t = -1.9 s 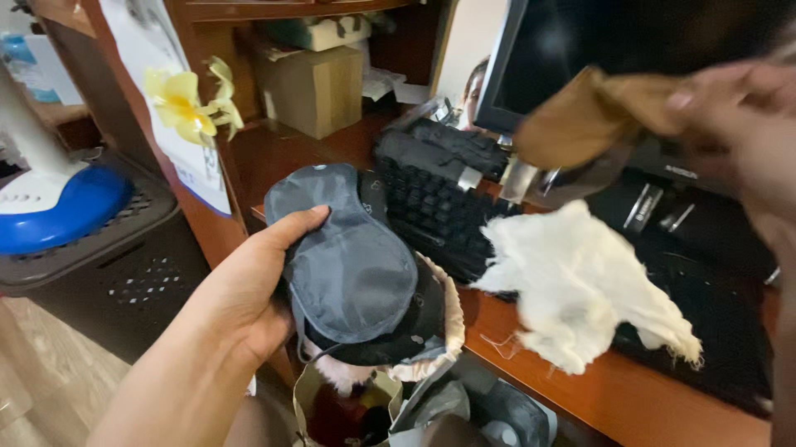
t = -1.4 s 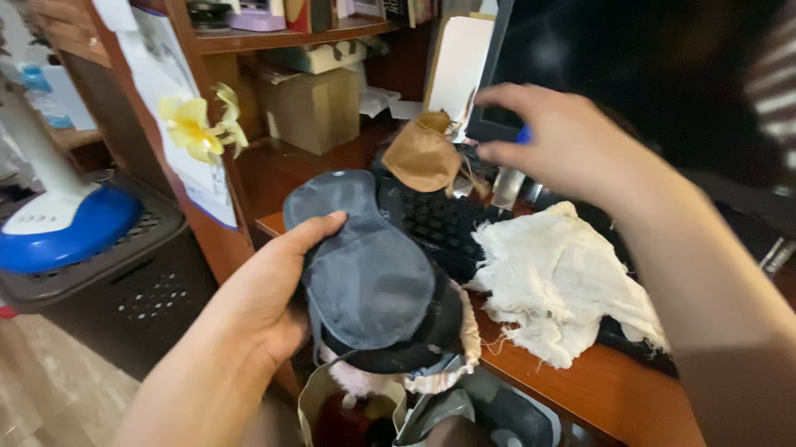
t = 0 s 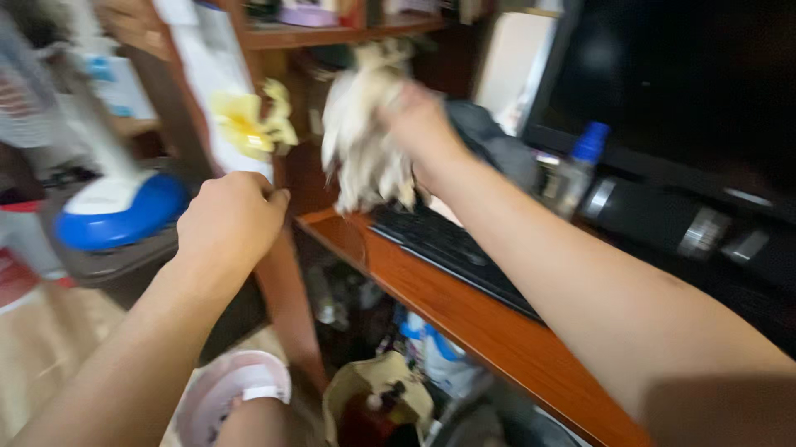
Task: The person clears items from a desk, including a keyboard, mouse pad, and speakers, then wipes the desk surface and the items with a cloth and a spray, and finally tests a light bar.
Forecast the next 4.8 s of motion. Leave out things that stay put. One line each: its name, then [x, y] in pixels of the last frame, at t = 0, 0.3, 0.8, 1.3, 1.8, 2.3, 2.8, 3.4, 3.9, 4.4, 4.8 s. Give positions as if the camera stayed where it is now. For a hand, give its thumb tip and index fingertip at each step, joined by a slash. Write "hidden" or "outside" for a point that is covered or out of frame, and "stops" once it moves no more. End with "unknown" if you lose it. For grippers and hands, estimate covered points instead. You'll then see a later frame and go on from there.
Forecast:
stack of gray, black and pink sleep masks: [491, 149] [491, 149] [491, 149] [491, 149] [491, 149] [491, 149] [491, 149] [479, 157] [608, 190] [687, 243] [762, 203]
brown satin sleep mask: [420, 175] [420, 175] [420, 175] [420, 175] [420, 175] [420, 175] hidden hidden hidden [486, 198] [542, 142]
white cleaning cloth: [367, 130] [298, 169] [291, 184] [299, 172] [299, 202] [296, 217] outside outside stops
left hand: [294, 192]/[281, 194] [261, 186]/[232, 196] [260, 186]/[230, 196] [266, 193]/[238, 199] [262, 192]/[235, 207] [266, 194]/[239, 203] [427, 152]/[399, 158] [467, 146]/[427, 109] [624, 174]/[663, 131] [467, 160]/[442, 156] [531, 95]/[527, 99]
right hand: [374, 126]/[375, 115] [280, 194]/[273, 165] [294, 206]/[298, 204] [286, 206]/[291, 180] [310, 229]/[308, 211] [308, 237]/[307, 229] outside/[755, 213] [716, 247]/[699, 196] [621, 165]/[589, 157] [704, 203]/[669, 205] outside/[744, 161]

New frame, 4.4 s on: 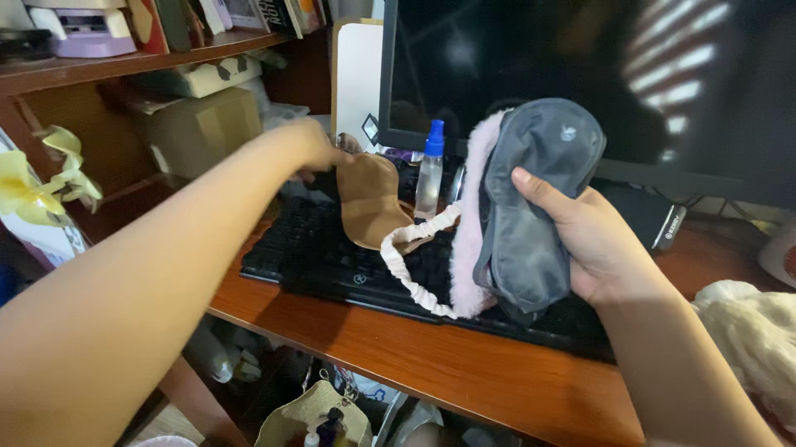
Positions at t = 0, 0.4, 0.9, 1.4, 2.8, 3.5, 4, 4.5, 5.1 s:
stack of gray, black and pink sleep masks: [529, 209] [558, 165] [512, 189] [486, 300] [402, 286] [393, 289] [391, 286] [399, 287] [401, 294]
brown satin sleep mask: [371, 199] [381, 139] [300, 100] [493, 201] [447, 207] [451, 202] [452, 201] [458, 205] [457, 210]
folded dark umbrella with silver handle: hidden [330, 183] [330, 183] [330, 183] [348, 181] [165, 194] hidden hidden [185, 233]
folded black umbrella: hidden hidden [355, 165] [355, 165] [355, 165] [355, 165] [374, 170] [376, 146] [227, 209]
left hand: [345, 165]/[321, 164] [365, 95]/[367, 99] outside [480, 119]/[460, 96] [337, 204]/[369, 167] [185, 230]/[215, 190] [331, 173]/[346, 155] [339, 174]/[357, 119] [200, 186]/[209, 166]
right hand: [522, 173]/[505, 179] [574, 135]/[529, 133] [526, 127]/[496, 128] [576, 115]/[458, 139] [454, 200]/[436, 190] [458, 199]/[439, 186] [461, 199]/[438, 187] [464, 203]/[439, 189] [462, 208]/[442, 194]

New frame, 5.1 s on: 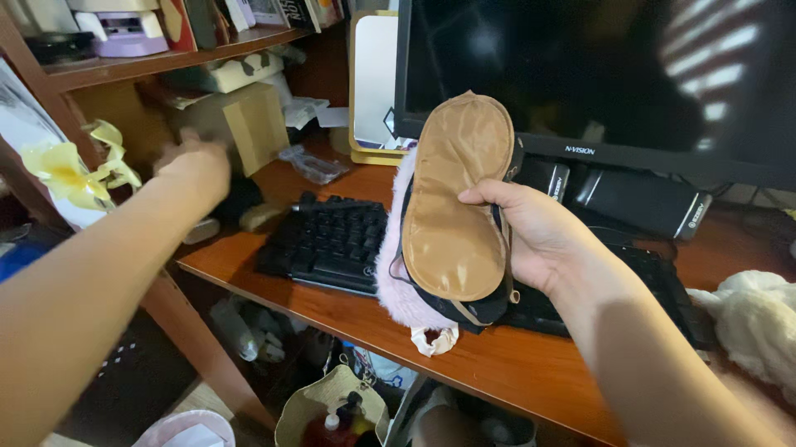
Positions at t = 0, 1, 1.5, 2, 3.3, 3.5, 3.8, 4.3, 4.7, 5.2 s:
stack of gray, black and pink sleep masks: [405, 283] [217, 213] [148, 171] [156, 193] [150, 194] [158, 203] [140, 203] [156, 191] [145, 203] [149, 205]
brown satin sleep mask: [459, 199] [187, 138] [126, 112] [143, 155] [124, 139] [123, 135] [104, 133] [146, 165] stops
small clear plastic packet: [313, 164] hidden hidden hidden [164, 99] [217, 152] [222, 164] [211, 170] [211, 170] hidden
left hand: [214, 180]/[223, 160] [128, 171]/[176, 162] [146, 142]/[139, 154] [190, 194]/[149, 152] [192, 165]/[178, 156] [194, 199]/[175, 150] [187, 170]/[170, 151] [203, 227]/[223, 218] [207, 231]/[206, 228] [211, 228]/[211, 224]
right hand: [465, 196]/[446, 183] [185, 138]/[183, 149] [161, 129]/[168, 111] [206, 135]/[207, 128] [193, 112]/[199, 101] [211, 147]/[215, 139] [229, 176]/[223, 156] [466, 234]/[449, 192] [667, 333]/[642, 288] [769, 331]/[737, 302]

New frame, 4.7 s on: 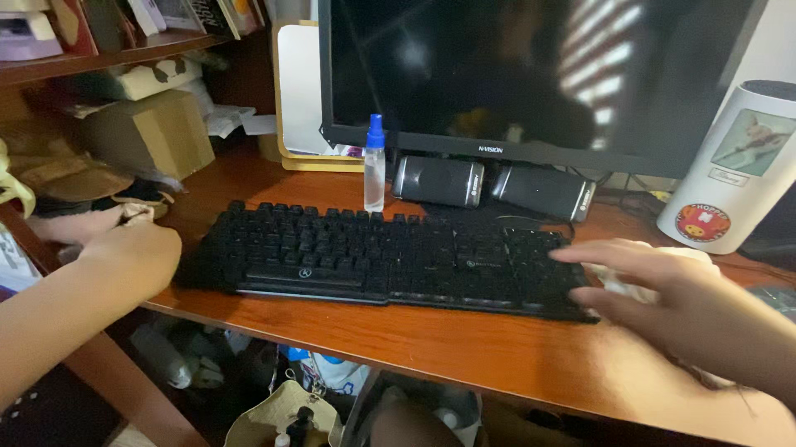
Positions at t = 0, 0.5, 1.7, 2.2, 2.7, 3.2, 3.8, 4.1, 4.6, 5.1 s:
white cleaning cloth: [659, 286] [659, 286] [788, 282] outside [740, 97] outside hidden hidden outside hidden
round patterned mouse pad: [774, 304] [774, 304] [774, 304] [774, 304] [774, 304] [774, 304] [774, 304] [774, 304] [774, 304] outside
left hand: [154, 248]/[153, 244] [159, 244]/[158, 241] [766, 148]/[746, 180] outside outside outside outside outside outside outside
right hand: [583, 299]/[564, 266] [653, 290]/[632, 271] outside outside outside outside unknown

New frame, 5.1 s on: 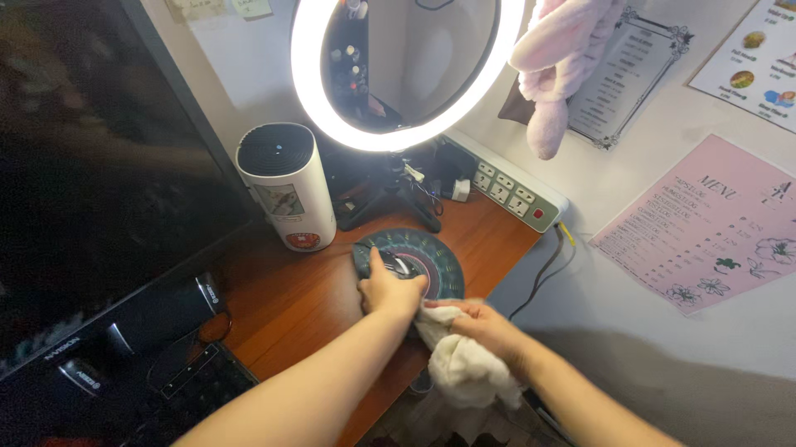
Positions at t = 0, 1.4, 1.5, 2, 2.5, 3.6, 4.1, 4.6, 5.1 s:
white cleaning cloth: [466, 360] [183, 431] stops
black and silver computer mouse: [396, 267] [188, 401] [185, 402] [167, 375] stops
round patterned mouse pad: [408, 271] [204, 419] [202, 418] [171, 381] stops
white paper slip: hidden [290, 359] [290, 359] [265, 360] [100, 376] outside outside hidden outside
left hand: [421, 285]/[366, 251] outside/[97, 428] outside/[92, 438] [146, 436]/[144, 399] [29, 420]/[57, 388] outside outside unknown
right hand: [444, 318]/[423, 306] [350, 308]/[352, 287] [310, 333]/[311, 301] [251, 350]/[264, 337] [89, 324]/[105, 324] outside outside unknown

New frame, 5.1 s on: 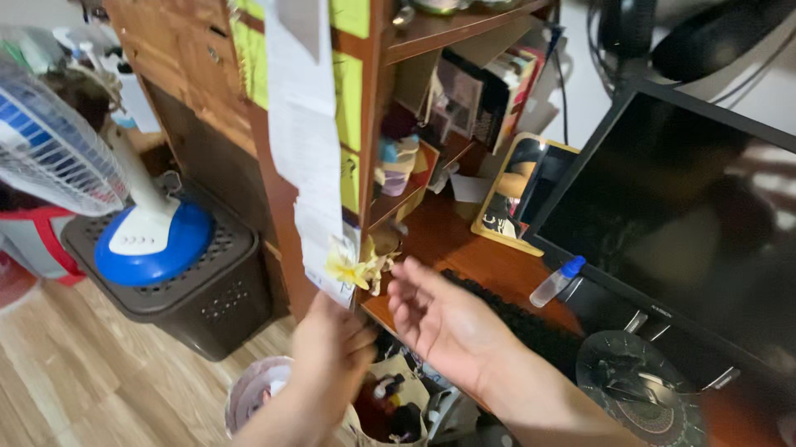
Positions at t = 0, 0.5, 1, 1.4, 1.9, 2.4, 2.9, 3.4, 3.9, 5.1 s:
clear spray bottle with blue cap: [556, 283] [556, 283] [556, 283] [573, 299] outside outside outside outside outside outside
white paper slip: [376, 353] [269, 380] hidden hidden hidden hidden hidden hidden hidden hidden
left hand: [330, 301]/[334, 322] [266, 359]/[274, 361] [594, 327]/[587, 310] [633, 316]/[602, 294] outside outside outside outside outside outside
right hand: [416, 267]/[402, 277] [422, 311]/[405, 313] outside outside outside outside outside outside unknown

